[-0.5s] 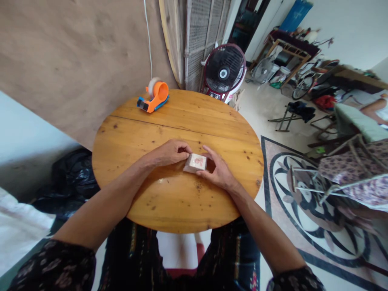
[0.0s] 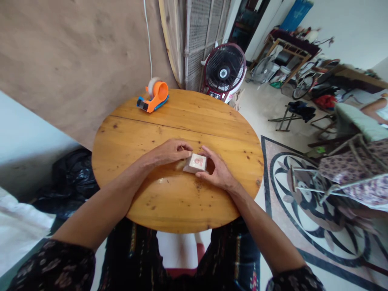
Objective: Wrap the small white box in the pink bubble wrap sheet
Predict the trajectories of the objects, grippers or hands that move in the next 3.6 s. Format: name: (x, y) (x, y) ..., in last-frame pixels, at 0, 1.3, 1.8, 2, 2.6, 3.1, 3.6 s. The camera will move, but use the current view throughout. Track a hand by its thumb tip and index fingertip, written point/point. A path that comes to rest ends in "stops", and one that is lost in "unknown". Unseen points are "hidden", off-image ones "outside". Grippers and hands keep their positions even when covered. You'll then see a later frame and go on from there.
right hand: (196, 175)/(201, 146) (217, 156)/(211, 143) (218, 153)/(212, 144) (218, 153)/(211, 145) stops

